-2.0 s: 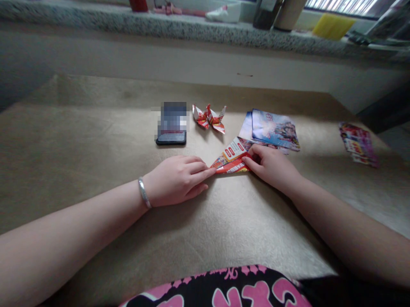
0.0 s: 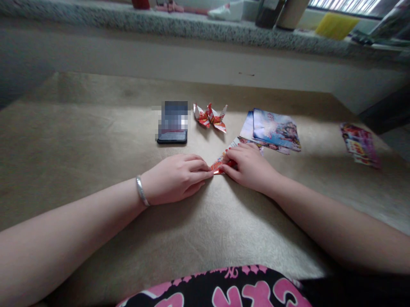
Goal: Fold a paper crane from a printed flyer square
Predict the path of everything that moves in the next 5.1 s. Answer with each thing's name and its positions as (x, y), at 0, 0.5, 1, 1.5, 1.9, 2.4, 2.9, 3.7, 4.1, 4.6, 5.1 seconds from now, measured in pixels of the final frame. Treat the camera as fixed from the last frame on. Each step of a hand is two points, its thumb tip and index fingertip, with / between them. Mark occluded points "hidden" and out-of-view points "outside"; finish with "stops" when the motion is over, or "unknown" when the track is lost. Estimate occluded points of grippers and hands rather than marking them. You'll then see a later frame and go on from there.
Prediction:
left hand: (207, 181)/(218, 176) (207, 181)/(216, 176) (206, 181)/(212, 176) (199, 182)/(204, 183) (196, 180)/(201, 183) (202, 179)/(213, 177) (202, 181)/(212, 179) (203, 182)/(215, 178) (204, 182)/(215, 177) (203, 181)/(214, 178) (203, 183)/(217, 176)
right hand: (220, 167)/(227, 167) (220, 167)/(225, 167) (219, 168)/(225, 168) (221, 169)/(225, 168) (221, 170)/(225, 169) (218, 169)/(217, 166) (220, 174)/(214, 173) (225, 178)/(212, 175) (224, 177)/(214, 176) (230, 174)/(219, 175) (229, 175)/(219, 175)

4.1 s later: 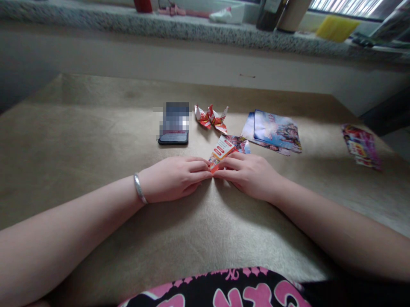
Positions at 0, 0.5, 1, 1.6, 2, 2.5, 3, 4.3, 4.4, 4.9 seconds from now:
left hand: (204, 181)/(215, 177) (203, 180)/(214, 177) (203, 182)/(217, 176) (203, 183)/(217, 175) (203, 182)/(218, 175) (201, 183)/(217, 177) (200, 184)/(215, 178) (197, 180)/(209, 181) (195, 180)/(209, 182) (188, 180)/(198, 188)
right hand: (224, 177)/(214, 176) (230, 174)/(219, 175) (229, 175)/(218, 175) (238, 165)/(225, 171) (245, 165)/(234, 170) (250, 165)/(237, 170) (261, 160)/(250, 167) (256, 163)/(245, 170) stops

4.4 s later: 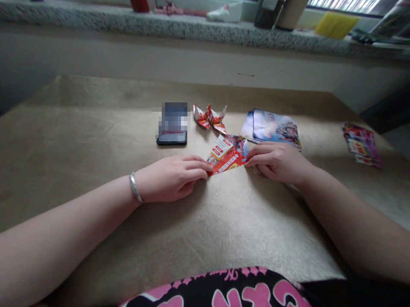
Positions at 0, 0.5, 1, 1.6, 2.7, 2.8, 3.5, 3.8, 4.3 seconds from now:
printed flyer square: (227, 154) (227, 155) (226, 155) (226, 155) (219, 164) (220, 163) (221, 164) (222, 163) (225, 168)
left hand: (195, 181)/(209, 182) (187, 181)/(198, 189) (192, 182)/(207, 182) (192, 182)/(202, 187) (208, 184)/(216, 165) (208, 186)/(217, 168) (206, 203)/(220, 165) (208, 182)/(220, 167) (206, 196)/(218, 170)
right hand: (258, 162)/(246, 169) (258, 162)/(247, 169) (259, 162)/(248, 168) (260, 159)/(253, 167) (233, 159)/(225, 151) (232, 158)/(224, 151) (234, 167)/(229, 156) (237, 161)/(234, 160) (244, 164)/(247, 172)

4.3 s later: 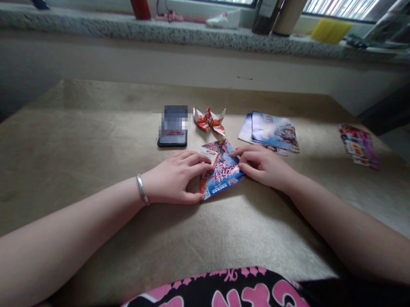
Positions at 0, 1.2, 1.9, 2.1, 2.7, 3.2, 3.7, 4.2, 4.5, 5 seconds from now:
left hand: (204, 195)/(215, 171) (225, 187)/(223, 147) (206, 190)/(214, 173) (212, 199)/(214, 171) (204, 205)/(207, 203) (218, 201)/(215, 167) (221, 203)/(231, 182) (225, 210)/(232, 184) (223, 210)/(232, 184) (226, 207)/(234, 181)
right hand: (239, 165)/(243, 173) (234, 183)/(227, 166) (246, 202)/(234, 171) (245, 192)/(232, 172) (258, 180)/(244, 177) (252, 185)/(249, 184) (252, 181)/(249, 175) (247, 176)/(245, 168) (242, 173)/(241, 169) (245, 162)/(242, 162)

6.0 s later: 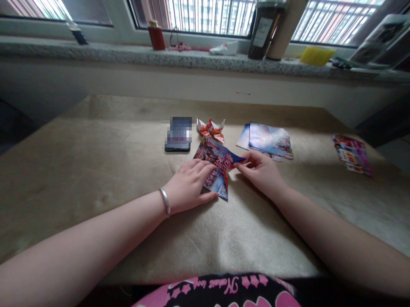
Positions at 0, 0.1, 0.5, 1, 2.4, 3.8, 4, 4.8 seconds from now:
printed flyer square: (219, 165) (219, 165) (217, 162) (220, 162) (224, 167) (222, 158) (225, 159) (226, 158)
left hand: (217, 194)/(216, 170) (217, 194)/(217, 163) (214, 190)/(228, 161) (218, 186)/(224, 155) (222, 173)/(224, 162) (222, 167)/(221, 166) (222, 166)/(220, 164) (221, 166)/(217, 167)
right hand: (234, 165)/(236, 164) (234, 166)/(236, 164) (233, 170)/(233, 169) (233, 164)/(234, 163) (233, 170)/(227, 171) (235, 168)/(228, 164) (235, 166)/(230, 164) (235, 166)/(235, 167)

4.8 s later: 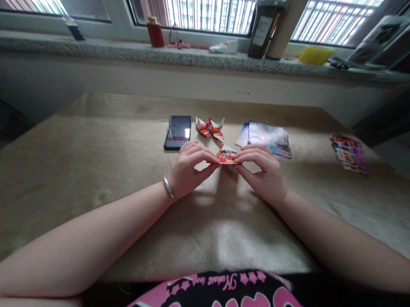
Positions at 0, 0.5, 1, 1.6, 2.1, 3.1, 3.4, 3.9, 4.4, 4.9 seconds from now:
left hand: (221, 164)/(217, 165) (219, 163)/(215, 164) (221, 167)/(217, 170) (221, 167)/(219, 170) (224, 170)/(221, 172) (223, 168)/(221, 172) (222, 168)/(220, 172) (222, 168)/(219, 173) (221, 169)/(218, 169) (211, 161)/(208, 162)
right hand: (235, 164)/(235, 165) (238, 164)/(235, 165) (232, 168)/(229, 170) (229, 169)/(228, 170) (228, 171)/(226, 173) (232, 166)/(231, 168) (234, 165)/(232, 167) (230, 169)/(230, 169) (232, 167)/(232, 170) (236, 166)/(238, 170)

